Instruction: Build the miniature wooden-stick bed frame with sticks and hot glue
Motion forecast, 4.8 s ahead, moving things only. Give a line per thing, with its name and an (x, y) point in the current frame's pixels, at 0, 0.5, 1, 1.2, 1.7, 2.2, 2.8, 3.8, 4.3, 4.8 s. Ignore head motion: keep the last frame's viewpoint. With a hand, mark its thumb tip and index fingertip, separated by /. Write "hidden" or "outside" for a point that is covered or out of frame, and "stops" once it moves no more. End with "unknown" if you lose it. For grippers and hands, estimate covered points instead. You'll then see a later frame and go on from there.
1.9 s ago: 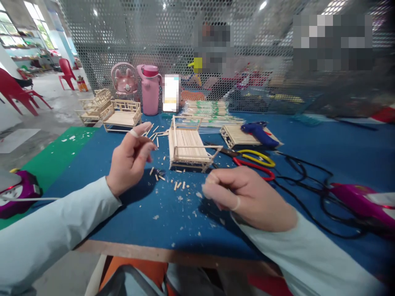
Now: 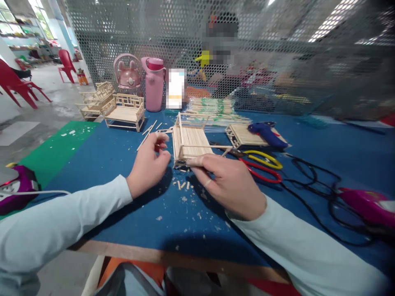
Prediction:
short wooden stick: hidden hidden (185, 169) (185, 168) (182, 164) (183, 165) (173, 157) (182, 151) stops
left hand: (195, 154)/(200, 144) (191, 144)/(192, 146) (190, 148)/(195, 145) (207, 172)/(207, 169) (206, 167)/(206, 171) (207, 168)/(207, 171) (202, 159)/(201, 163) (209, 157)/(210, 157) stops
right hand: (223, 164)/(214, 167) (235, 157)/(227, 155) (217, 168)/(214, 159) (216, 168)/(218, 158) (219, 169)/(220, 180) (215, 167)/(210, 171) (221, 188)/(205, 188) (216, 153)/(209, 152) (216, 153)/(208, 151) (226, 180)/(224, 184)

